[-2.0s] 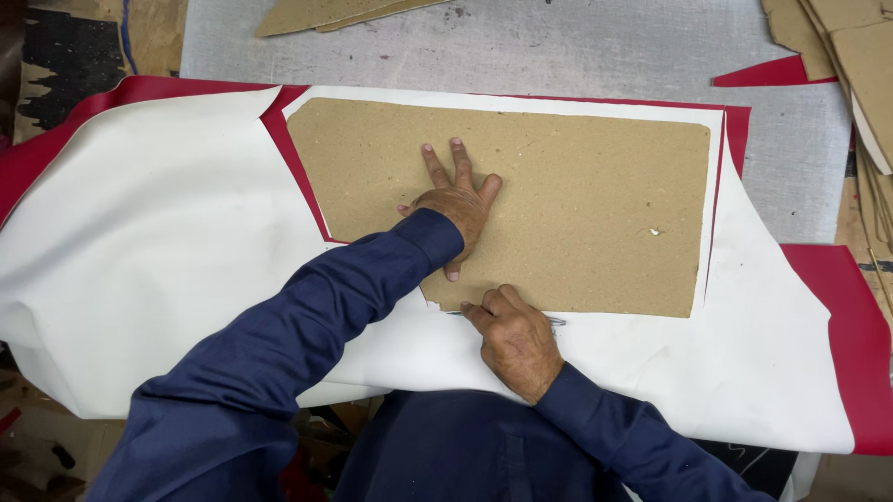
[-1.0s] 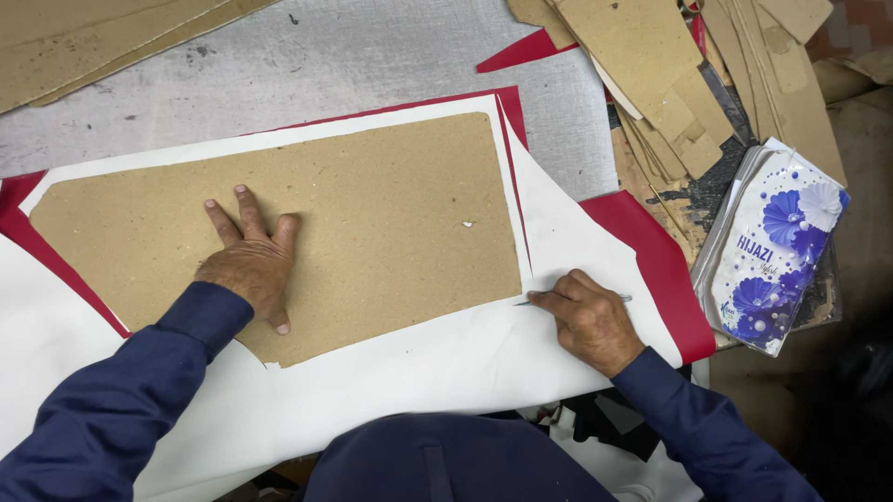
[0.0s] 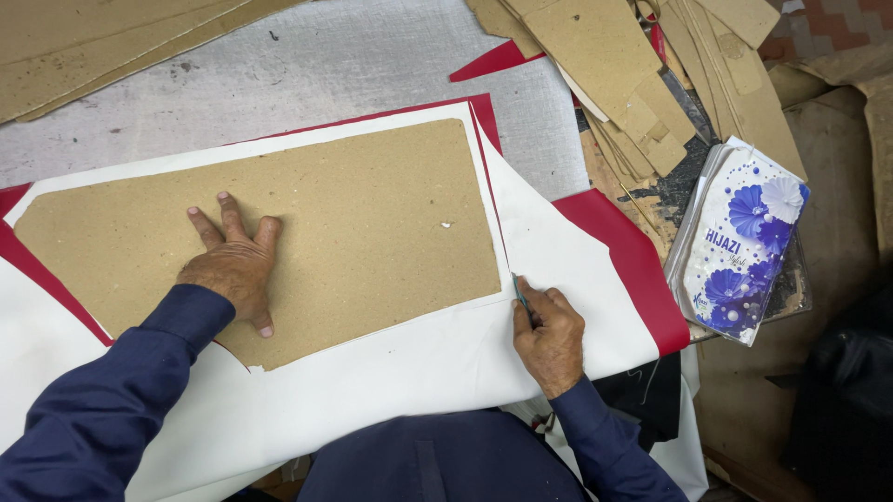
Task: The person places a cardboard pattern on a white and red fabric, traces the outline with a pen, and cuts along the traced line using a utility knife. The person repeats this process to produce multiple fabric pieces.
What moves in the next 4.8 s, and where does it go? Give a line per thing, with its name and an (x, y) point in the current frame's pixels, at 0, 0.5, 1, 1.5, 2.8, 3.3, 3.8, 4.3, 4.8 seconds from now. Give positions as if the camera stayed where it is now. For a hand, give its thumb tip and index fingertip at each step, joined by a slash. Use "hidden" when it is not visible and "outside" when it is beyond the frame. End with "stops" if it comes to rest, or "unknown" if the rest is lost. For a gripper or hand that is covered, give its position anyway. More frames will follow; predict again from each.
teal utility knife: (523, 297) (524, 294) (525, 295) (523, 291) (467, 298) (468, 297) (491, 292) (566, 277) (534, 298)
right hand: (519, 305)/(522, 279) (518, 302)/(521, 277) (520, 300)/(521, 277) (517, 298)/(519, 275) (448, 304)/(427, 304) (452, 302)/(431, 300) (475, 295)/(454, 291) (560, 285)/(532, 273) (510, 303)/(499, 291)

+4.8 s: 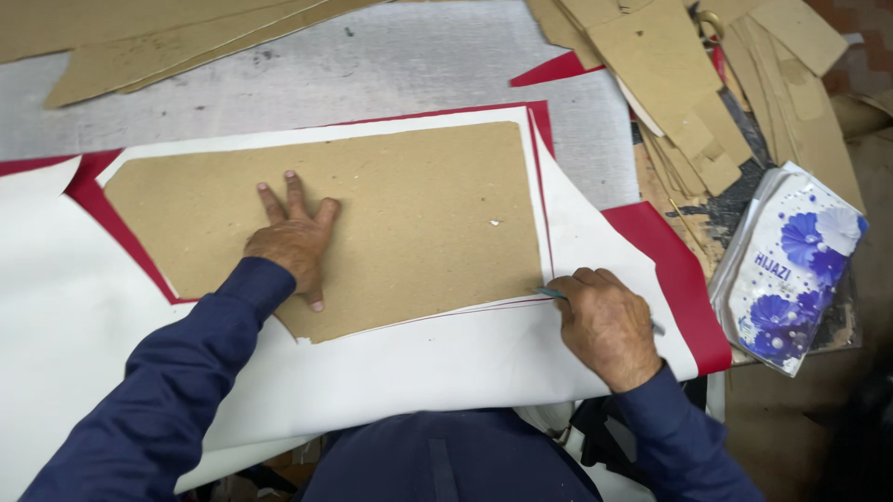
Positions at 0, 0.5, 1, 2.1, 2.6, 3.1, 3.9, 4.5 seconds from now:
teal utility knife: (586, 304) (459, 333) (430, 333) (354, 332) (346, 331) (342, 333) (248, 380) (256, 379)
large white and red fabric sheet: (126, 328) (126, 328) (126, 328) (100, 355) (90, 347) (85, 340) (80, 341) (69, 344)
left hand: (314, 312)/(335, 205) (295, 317)/(319, 205) (279, 320)/(304, 208) (224, 378)/(212, 320) (216, 366)/(205, 311) (214, 369)/(214, 356) (213, 362)/(226, 324) (214, 367)/(227, 326)
right hand: (561, 306)/(550, 294) (442, 346)/(454, 321) (396, 348)/(407, 322) (334, 334)/(340, 307) (324, 338)/(336, 307) (318, 339)/(331, 307) (241, 385)/(235, 353) (244, 390)/(249, 359)

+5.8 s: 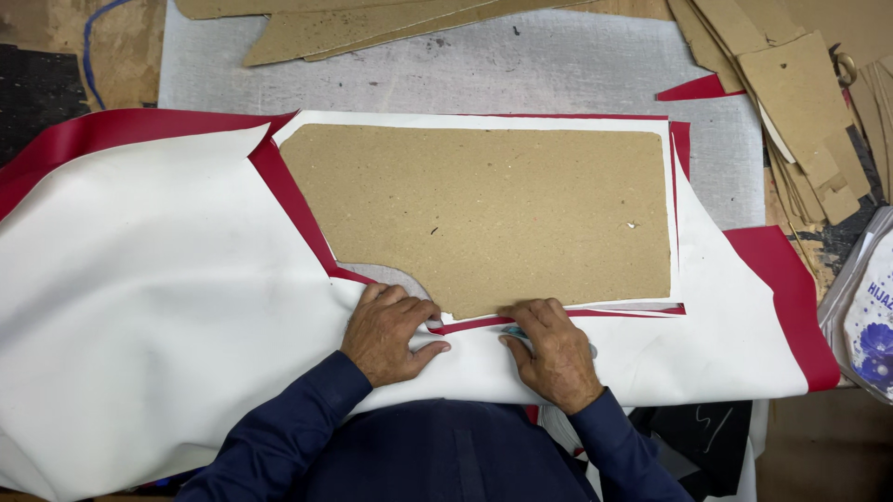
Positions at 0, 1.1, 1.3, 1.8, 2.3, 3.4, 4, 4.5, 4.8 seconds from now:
teal utility knife: (527, 335) (495, 324) (494, 321) (514, 320) (699, 278) (713, 257) (706, 266) (704, 261) (701, 256)
brown cardboard pattern: (486, 213) (486, 213) (486, 213) (486, 213) (497, 214) (510, 202) (510, 197) (503, 199) (498, 201)
large white and red fabric sheet: (251, 314) (243, 310) (241, 310) (268, 294) (241, 281) stops
left hand: (449, 348)/(436, 318) (448, 352)/(428, 325) (447, 353)/(427, 326) (454, 353)/(431, 328) (379, 233)/(322, 204) (362, 200)/(316, 179) (355, 178)/(325, 164) stops
right hand: (507, 338)/(504, 313) (475, 327)/(456, 319) (472, 325)/(453, 319) (495, 325)/(472, 318) (671, 276)/(695, 264) (679, 249)/(686, 247) (682, 245)/(681, 225) (680, 242)/(680, 223) (679, 238)/(679, 222)

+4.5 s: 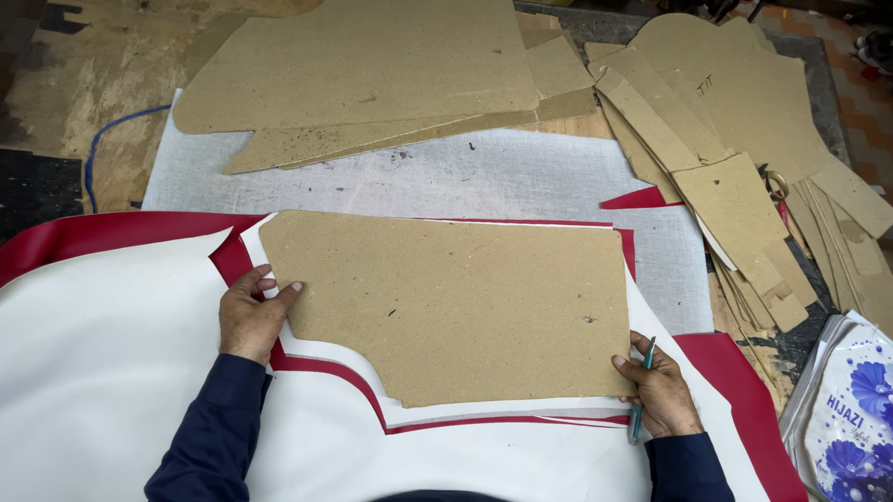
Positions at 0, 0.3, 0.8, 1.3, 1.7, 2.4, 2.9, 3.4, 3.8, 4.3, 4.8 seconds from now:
teal utility knife: (643, 381) (640, 376) (647, 376) (647, 360) (646, 356) (632, 358) (620, 400) (616, 394) stops
left hand: (298, 287)/(270, 269) (295, 293)/(267, 273) (302, 302)/(267, 268) (297, 284)/(269, 265) (284, 289)/(250, 253) (285, 288)/(255, 237) (288, 293)/(262, 235) (281, 314)/(264, 239) (275, 313)/(260, 235) (285, 281)/(264, 233) (271, 246)/(262, 229)
right hand: (617, 360)/(621, 339) (616, 357)/(619, 338) (612, 355)/(625, 341) (608, 357)/(623, 344) (608, 356)/(623, 343) (606, 356)/(621, 350) (581, 409)/(608, 369) (580, 400)/(607, 372) (584, 400)/(609, 374) (585, 400)/(616, 364) (585, 402)/(611, 362)

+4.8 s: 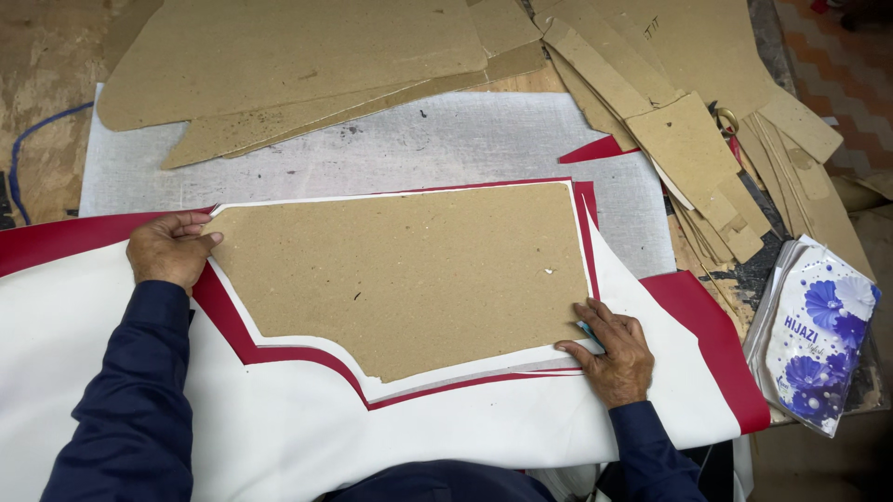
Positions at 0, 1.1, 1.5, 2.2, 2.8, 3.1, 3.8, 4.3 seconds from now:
teal utility knife: (590, 335) (437, 232) (235, 189) (405, 180) (612, 172) (542, 151) (500, 109) (596, 290)
thin red and white fabric strip: hidden hidden hidden hidden (468, 181) (468, 181) (392, 144) hidden
left hand: (222, 233)/(211, 217) (244, 224)/(211, 211) (251, 225)/(195, 204) (274, 226)/(221, 215) (290, 226)/(235, 216) (282, 227)/(224, 215) (275, 231)/(214, 218) (273, 232)/(210, 209)
right hand: (559, 348)/(580, 307) (435, 243)/(430, 224) (221, 191)/(198, 181) (394, 186)/(377, 181) (589, 168)/(580, 166) (524, 160)/(529, 138) (504, 89)/(487, 96) (576, 308)/(590, 294)

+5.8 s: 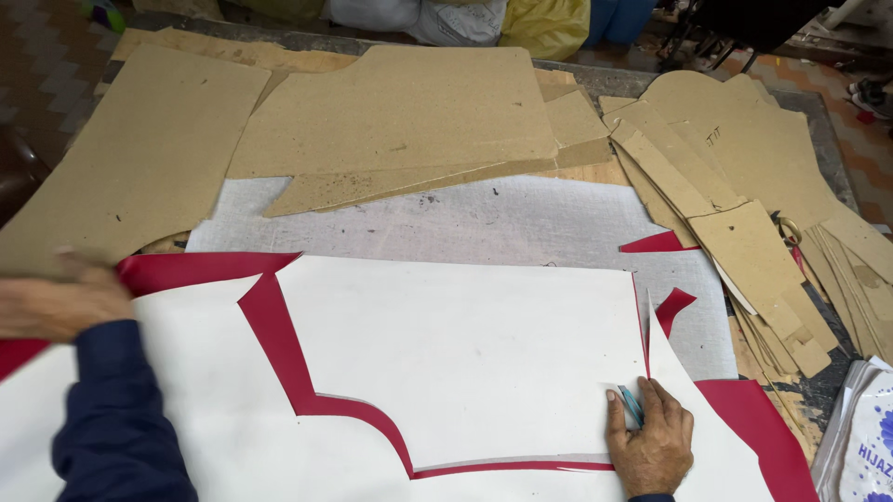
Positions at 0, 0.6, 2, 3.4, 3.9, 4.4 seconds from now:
teal utility knife: (631, 406) (636, 412) (653, 418) (702, 412) (714, 409) (715, 386)
brown cardboard pattern: (133, 160) (202, 168) stops
white and red fabric panel: (467, 356) (461, 354) (458, 351) (732, 242) (679, 178) (679, 178)
large white and red fabric sheet: (209, 418) (209, 418) (209, 418) (209, 418) (209, 418) (201, 452)
left hand: (132, 227)/(42, 221) (336, 311)/(304, 261) (346, 300)/(292, 284) (832, 162)/(840, 159) (581, 250)/(564, 199) (217, 357)/(173, 242)
right hand: (614, 397)/(644, 389) (618, 402)/(650, 391) (644, 411)/(664, 396) (685, 394)/(674, 391) (688, 400)/(685, 388) (687, 434)/(712, 372)

